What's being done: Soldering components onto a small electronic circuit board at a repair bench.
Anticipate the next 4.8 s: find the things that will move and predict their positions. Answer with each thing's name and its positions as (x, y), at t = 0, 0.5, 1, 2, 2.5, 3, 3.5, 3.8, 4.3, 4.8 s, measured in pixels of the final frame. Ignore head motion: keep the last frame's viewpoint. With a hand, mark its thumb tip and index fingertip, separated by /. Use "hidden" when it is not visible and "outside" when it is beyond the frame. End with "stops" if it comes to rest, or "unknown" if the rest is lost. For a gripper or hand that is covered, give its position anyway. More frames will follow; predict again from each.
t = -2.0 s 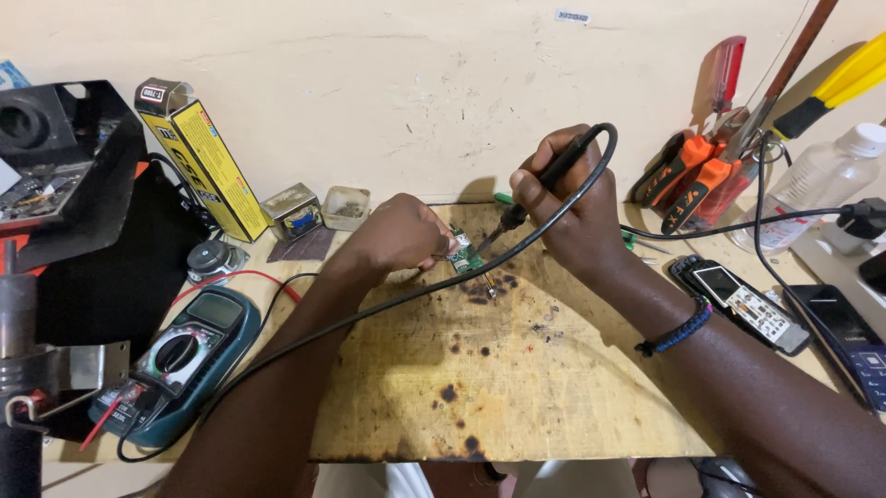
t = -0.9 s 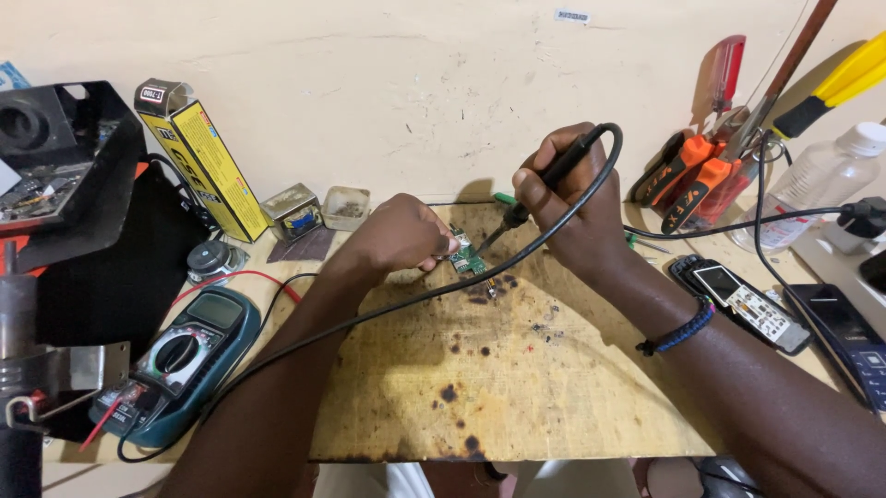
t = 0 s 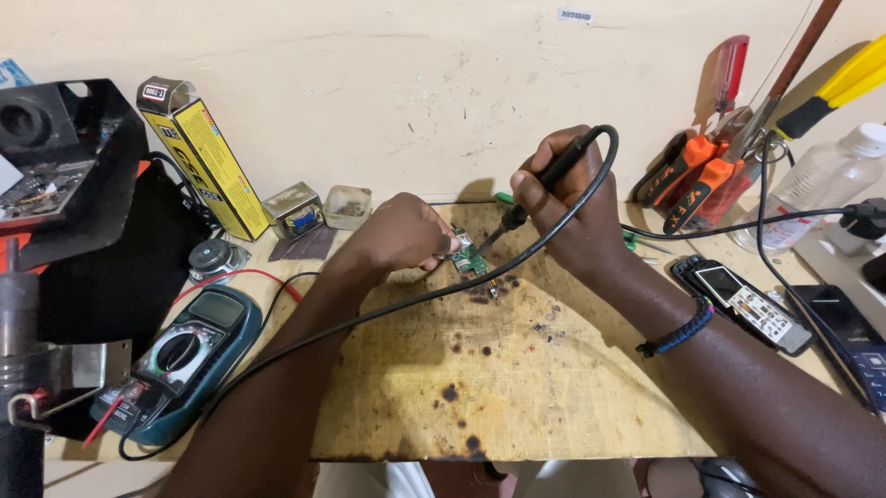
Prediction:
black soldering iron: (534, 195) (536, 194) (552, 181) (339, 187) (384, 138) (489, 140) (430, 149) (338, 175) (381, 152) (414, 73)
small tangle of solder wire: hidden hidden (455, 229) (283, 98) (294, 104) (395, 236) (299, 107) (282, 101) (294, 119) (412, 285)
left hand: (452, 249)/(456, 251) (451, 248)/(454, 251) (441, 231)/(445, 231) (271, 96)/(280, 88) (286, 106)/(299, 99) (403, 227)/(392, 237) (293, 101)/(297, 92) (272, 87)/(282, 88) (286, 102)/(295, 100) (429, 258)/(413, 274)
right hand: (516, 173)/(532, 159) (518, 169)/(537, 157) (538, 156)/(559, 147) (311, 179)/(330, 189) (359, 122)/(370, 139) (459, 99)/(481, 119) (417, 130)/(418, 138) (303, 178)/(321, 195) (346, 158)/(357, 168) (343, 69)/(376, 81)

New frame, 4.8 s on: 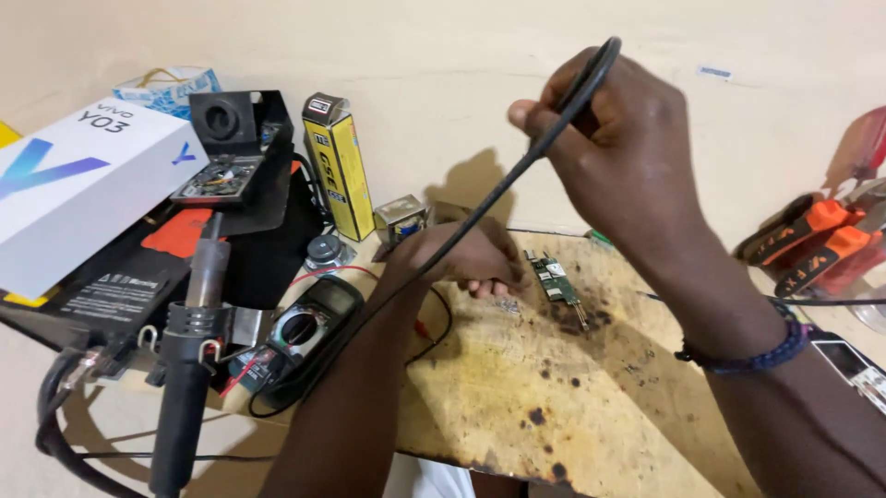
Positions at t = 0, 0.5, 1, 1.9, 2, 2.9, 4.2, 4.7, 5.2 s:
black soldering iron: (579, 113) (254, 44) (178, 89) (204, 135) stops
small green circuit board: (554, 281) (554, 281) (554, 281) (554, 281) (554, 281) (553, 270) (567, 281) (567, 281) (580, 277)
tiny silver metal connector: hidden hidden hidden hidden (555, 231) (547, 237) (577, 230) (586, 218) (616, 207)
left hand: (527, 280)/(509, 292) (555, 244)/(512, 247) (534, 225)/(500, 235) (550, 231)/(520, 253) (544, 230)/(524, 256) (535, 224)/(530, 249) (564, 230)/(570, 228) (573, 221)/(576, 216) (584, 290)/(569, 260)
right hand: (517, 104)/(545, 117) (217, 40)/(244, 52) (176, 108)/(191, 89) (552, 225)/(545, 213) (571, 226)/(561, 218) (552, 300)/(578, 279) (592, 245)/(581, 226) (593, 227)/(592, 214) (619, 211)/(615, 208)

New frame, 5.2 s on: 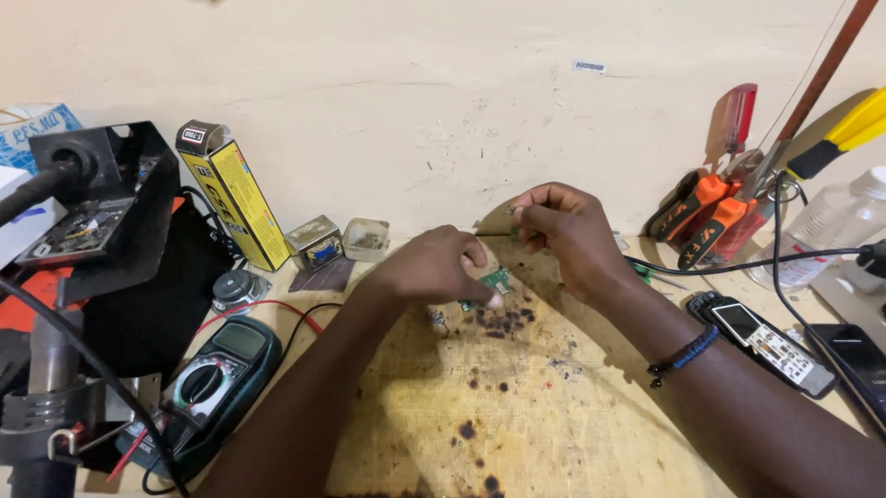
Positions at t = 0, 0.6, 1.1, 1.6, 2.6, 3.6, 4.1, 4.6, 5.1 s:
small green circuit board: (490, 284) (486, 271) (491, 248) (485, 232) (496, 241) stops
left hand: (492, 298)/(479, 268) (495, 286)/(487, 268) (498, 261)/(486, 238) (492, 245)/(483, 222) (478, 224)/(485, 224) (471, 234)/(483, 227) (478, 237)/(488, 225) stops
right hand: (516, 214)/(513, 211) (517, 208)/(514, 204) (516, 213)/(513, 207) (506, 222)/(501, 215) (503, 223)/(500, 215) stops

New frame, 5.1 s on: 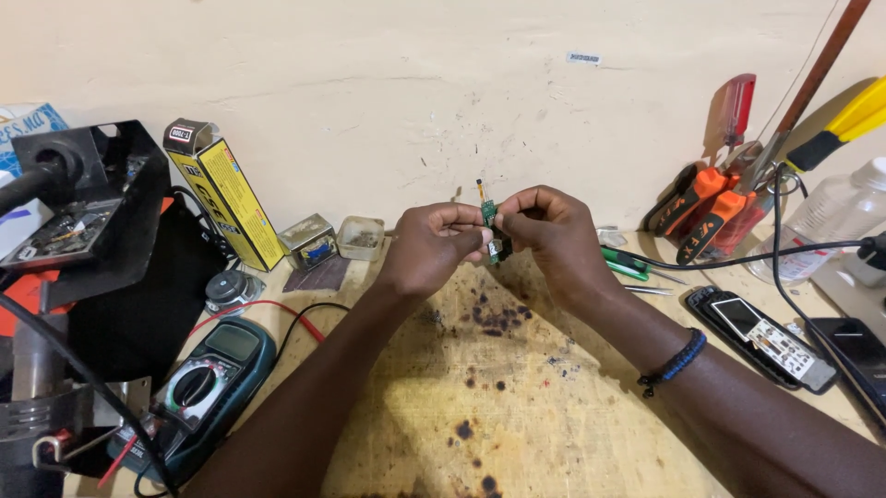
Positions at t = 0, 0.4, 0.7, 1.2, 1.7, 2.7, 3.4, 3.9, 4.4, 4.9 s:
left hand: (479, 237)/(490, 221) (481, 234)/(488, 223) (477, 223)/(483, 213) stops
right hand: (498, 224)/(495, 216) (500, 223)/(498, 213) (497, 221)/(491, 200) (497, 217)/(491, 201) (497, 212)/(492, 199) (502, 214)/(499, 184) (496, 215)/(493, 204) stops

